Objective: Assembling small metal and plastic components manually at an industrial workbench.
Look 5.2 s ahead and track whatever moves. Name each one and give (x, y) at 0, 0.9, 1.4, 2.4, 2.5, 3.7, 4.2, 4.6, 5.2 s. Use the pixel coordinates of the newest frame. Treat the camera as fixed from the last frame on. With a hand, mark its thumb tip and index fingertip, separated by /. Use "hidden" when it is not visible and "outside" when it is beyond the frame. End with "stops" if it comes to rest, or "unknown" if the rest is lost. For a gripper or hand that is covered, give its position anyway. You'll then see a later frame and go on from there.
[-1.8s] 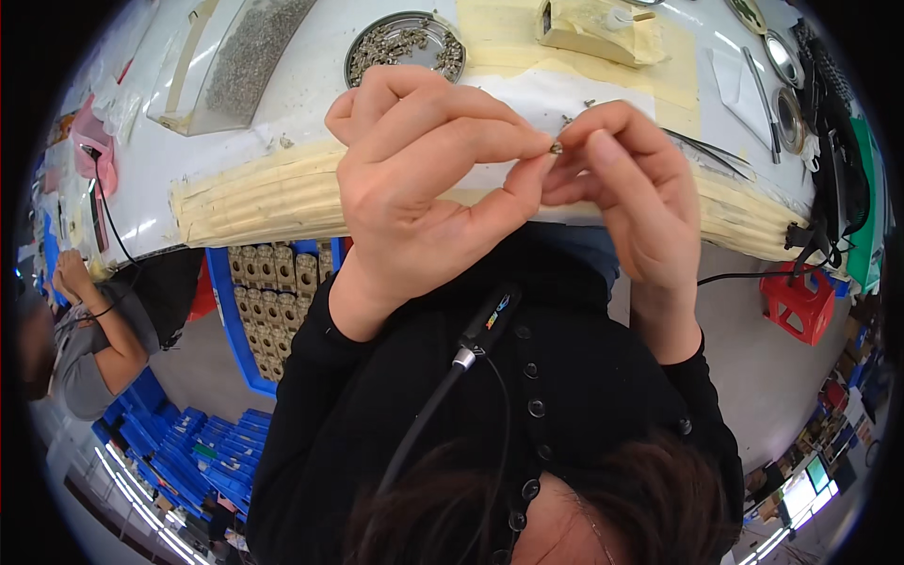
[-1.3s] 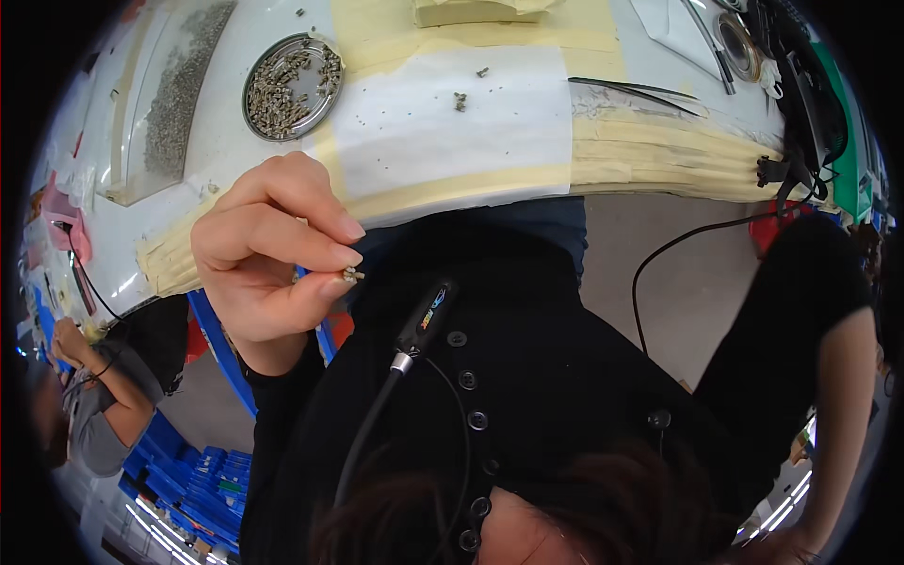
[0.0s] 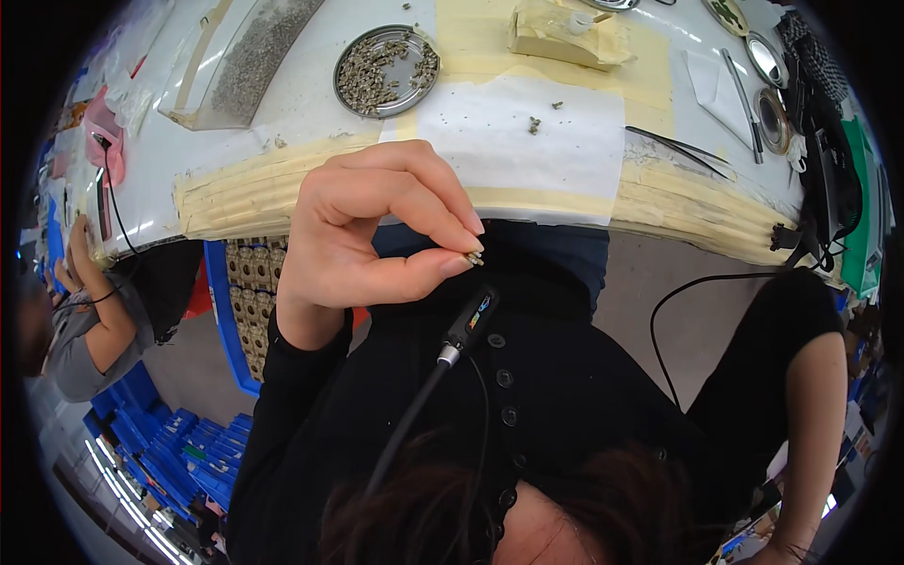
small metal component: (475, 258) (419, 374) (445, 385) (331, 478) (331, 473) (367, 517) (370, 503) (505, 179) (511, 153)
left hand: (442, 267)/(454, 250) (403, 371)/(412, 368) (424, 383)/(439, 380) (328, 465)/(341, 467) (325, 464)/(341, 466) (366, 506)/(381, 510) (374, 481)/(391, 484) (472, 187)/(485, 168) (482, 163)/(491, 144)
right hand: outside (726, 551)/(697, 558) (725, 545)/(697, 552) (720, 552)/(697, 557) (723, 554)/(697, 557) (696, 545)/(663, 549) (693, 536)/(656, 531) (588, 200)/(583, 176) (526, 161)/(532, 151)

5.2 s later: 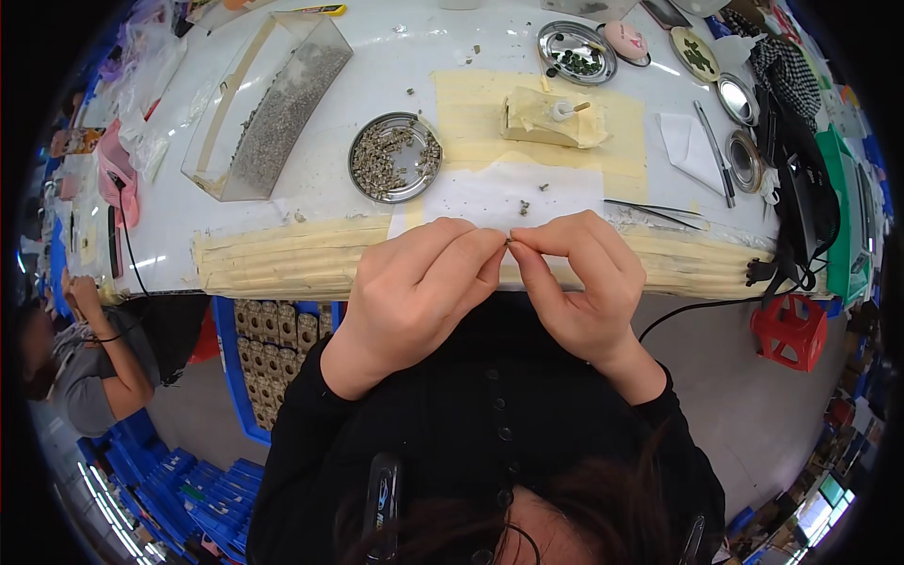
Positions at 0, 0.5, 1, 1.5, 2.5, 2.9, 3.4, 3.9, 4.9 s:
small metal component: (508, 240) (522, 246) (515, 233) (526, 249) (520, 233) (521, 235) (519, 232) (515, 225) (498, 203)
left hand: (484, 249)/(493, 236) (499, 251)/(503, 238) (497, 236)/(500, 225) (506, 251)/(511, 238) (498, 242)/(502, 228) (498, 248)/(504, 230) (502, 245)/(504, 223) (498, 242)/(499, 220) (480, 217)/(486, 207)
right hand: (521, 245)/(526, 237) (529, 245)/(523, 244) (522, 239)/(530, 228) (534, 240)/(521, 236) (535, 231)/(518, 234) (535, 227)/(516, 235) (534, 224)/(518, 235) (537, 226)/(521, 232) (616, 200)/(601, 196)

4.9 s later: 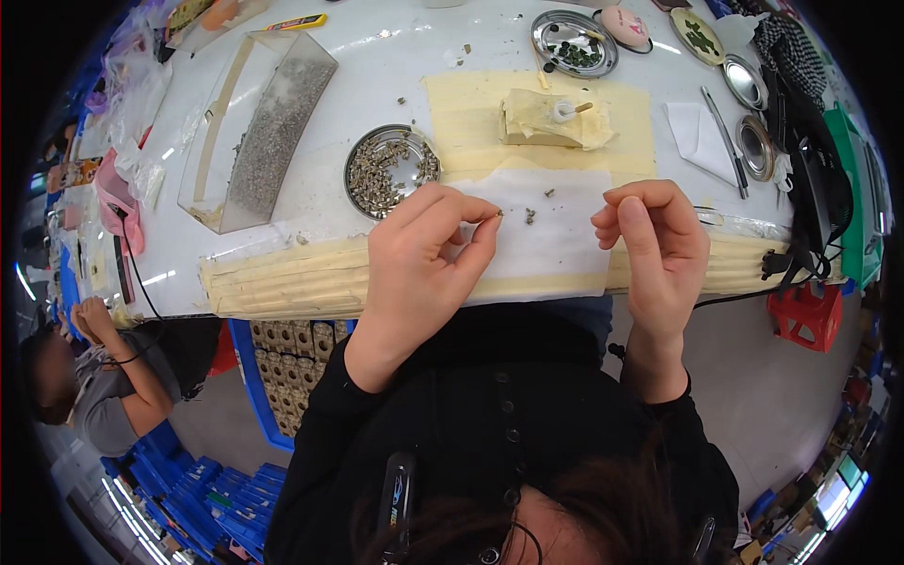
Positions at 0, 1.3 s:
left hand: (483, 227)/(489, 217) (416, 180)/(410, 173)
right hand: (623, 204)/(607, 200) (586, 219)/(575, 217)

